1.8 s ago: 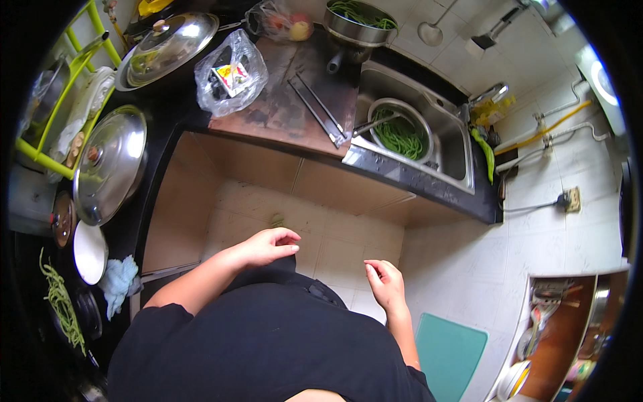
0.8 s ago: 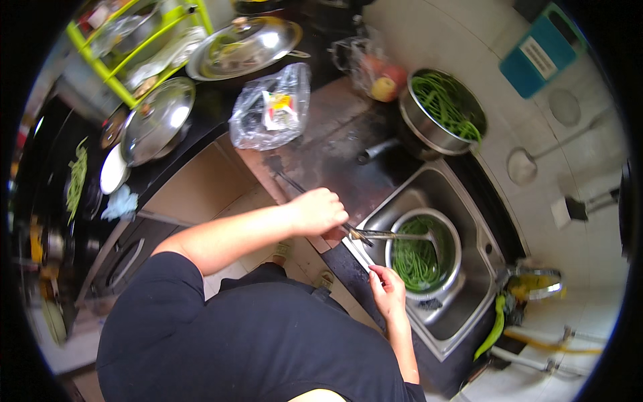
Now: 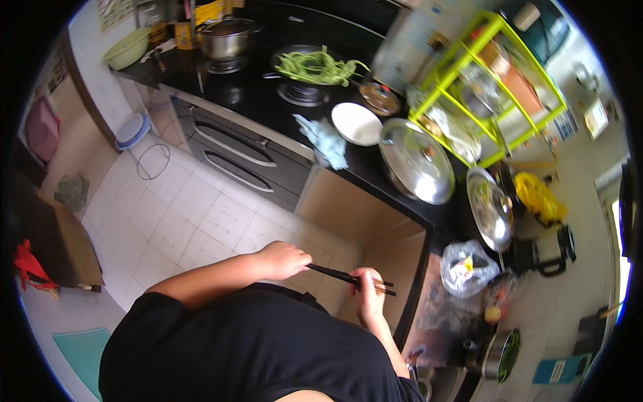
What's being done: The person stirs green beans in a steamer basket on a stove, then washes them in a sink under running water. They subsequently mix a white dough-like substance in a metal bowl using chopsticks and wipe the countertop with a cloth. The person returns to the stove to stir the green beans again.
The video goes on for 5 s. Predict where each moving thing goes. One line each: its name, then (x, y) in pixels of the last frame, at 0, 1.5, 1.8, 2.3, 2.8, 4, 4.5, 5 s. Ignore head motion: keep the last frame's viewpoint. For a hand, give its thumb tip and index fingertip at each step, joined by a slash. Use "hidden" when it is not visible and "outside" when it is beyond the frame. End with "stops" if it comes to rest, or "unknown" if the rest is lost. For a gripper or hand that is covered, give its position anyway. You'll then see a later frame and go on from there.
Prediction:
pair of long black chopsticks: (347, 277) (304, 74) (316, 63) (340, 59) (290, 72) (300, 55) (306, 61) (344, 57)
pale green long beans: (316, 67) (301, 67) (297, 62) (304, 68) (296, 62) (297, 63) (299, 62) (299, 56)
left hand: (303, 273)/(302, 263) (224, 114)/(227, 111) (219, 117)/(221, 116) (216, 111)/(218, 111) (210, 118)/(213, 117) (216, 118)/(219, 117) stops
right hand: (366, 272)/(354, 276) (305, 75)/(304, 72) (311, 61)/(311, 61) (347, 43)/(346, 51) (288, 70)/(289, 69) (308, 49)/(307, 53) (316, 53)/(314, 57) (355, 38)/(349, 47)

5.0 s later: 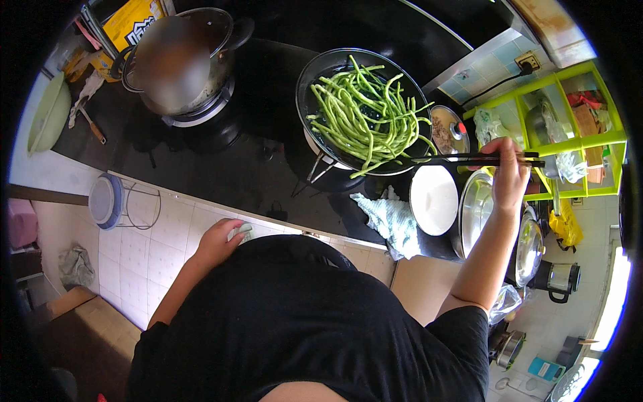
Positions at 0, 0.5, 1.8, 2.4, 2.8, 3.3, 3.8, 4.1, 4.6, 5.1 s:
pair of long black chopsticks: (467, 160) (396, 126) (475, 105) (437, 142) (463, 150) (450, 151) (436, 141) (454, 153) (457, 138) (439, 115)
right hand: (498, 138)/(481, 146) (400, 115)/(395, 115) (514, 94)/(491, 104) (463, 133)/(449, 138) (496, 147)/(480, 150) (494, 151)/(466, 154) (466, 130)/(443, 135) (481, 137)/(468, 144) (473, 122)/(463, 133) (428, 100)/(426, 112)

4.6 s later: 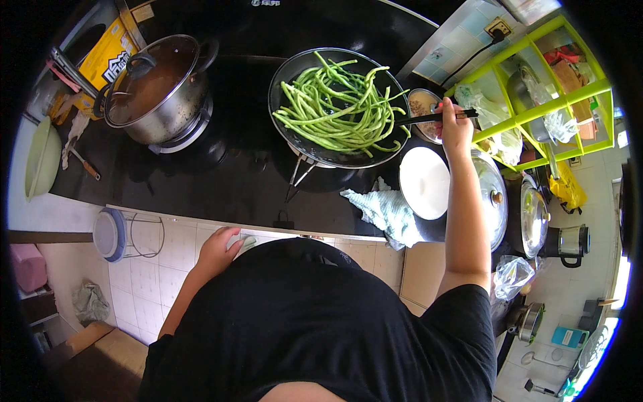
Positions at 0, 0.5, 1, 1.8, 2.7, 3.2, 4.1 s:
pair of long black chopsticks: (436, 118) (413, 98) (390, 77) (375, 100) (337, 123) (398, 123) (399, 146)
right hand: (449, 99)/(441, 112) (399, 85)/(399, 97) (377, 64)/(385, 76) (373, 91)/(373, 99) (344, 127)/(347, 129) (386, 108)/(390, 110) (384, 128)/(391, 138)

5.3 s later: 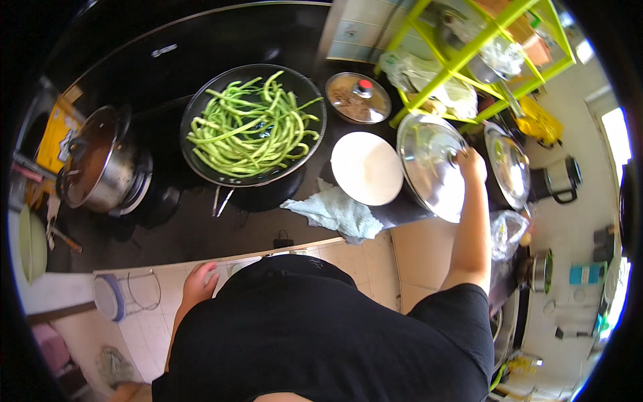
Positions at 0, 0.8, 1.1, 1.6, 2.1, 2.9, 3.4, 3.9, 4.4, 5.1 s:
pair of long black chopsticks: hidden (463, 107) (323, 63) (265, 75) (274, 89) (422, 165) (417, 168) (406, 165) (415, 162) (415, 162)
large domed steel lid: (437, 166) (429, 140) (294, 114) (254, 124) (262, 123) stops
left hand: (216, 275)/(213, 265) (227, 275)/(222, 263) (212, 282)/(207, 272) (199, 297)/(194, 288) (203, 287)/(198, 277) (256, 264)/(255, 251) (268, 268)/(267, 256) (258, 292)/(257, 281) (269, 299)/(268, 288) (393, 327)/(397, 318)
right hand: (460, 149)/(467, 155) (454, 127)/(456, 128) (316, 84)/(327, 85) (260, 95)/(276, 93) (268, 98)/(277, 86) (419, 189)/(420, 179) (412, 191)/(411, 182) (410, 196)/(409, 186) (427, 212)/(420, 184) (444, 353)/(450, 345)

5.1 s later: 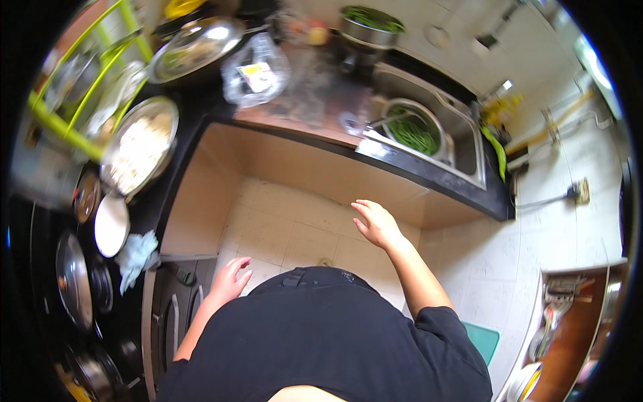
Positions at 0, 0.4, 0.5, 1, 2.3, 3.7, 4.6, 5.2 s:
steel slotted skimmer: (387, 121) (387, 121) (387, 121) (397, 125) (393, 93) (391, 92) stops
dark green long beans: (411, 134) (411, 134) (411, 134) (411, 134) (412, 127) (397, 119) (402, 141) (403, 132)
left hand: (251, 273)/(248, 261) (359, 208)/(361, 195) (368, 184)/(370, 171) (382, 139)/(379, 129) (378, 129)/(369, 118) stops
right hand: (356, 221)/(354, 206) (416, 231)/(415, 223) (423, 223)/(421, 216) (464, 154)/(464, 147) (412, 160)/(409, 136) (390, 141)/(390, 124) (409, 135)/(412, 143) (408, 147)/(396, 135)

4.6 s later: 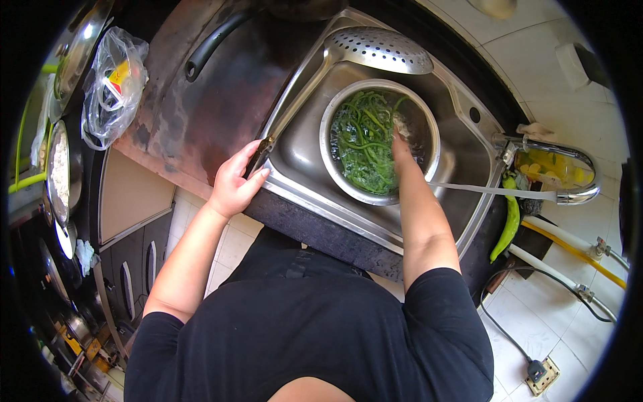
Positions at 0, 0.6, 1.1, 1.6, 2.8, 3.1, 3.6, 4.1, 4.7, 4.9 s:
steel slotted skimmer: (313, 80) (315, 81) (316, 81) (318, 85) (172, 121) (178, 105) (195, 104) stops
steel washing bowl: (380, 142) (380, 142) (380, 142) (380, 142) (380, 142) (380, 142) (380, 142) (380, 142) (390, 152) (393, 153)
dark green long beans: (369, 139) (352, 146) (368, 145) (364, 135) (384, 123) (391, 140) (395, 137) (394, 141) (402, 149) (406, 151)
right hand: (389, 127)/(395, 135) (366, 160)/(353, 136) (383, 150)/(399, 120) (372, 158)/(387, 121) (385, 145)/(391, 127) (399, 155)/(415, 137) (372, 161)/(402, 135) (376, 157)/(414, 144) (381, 164)/(404, 154) (384, 165)/(401, 156)

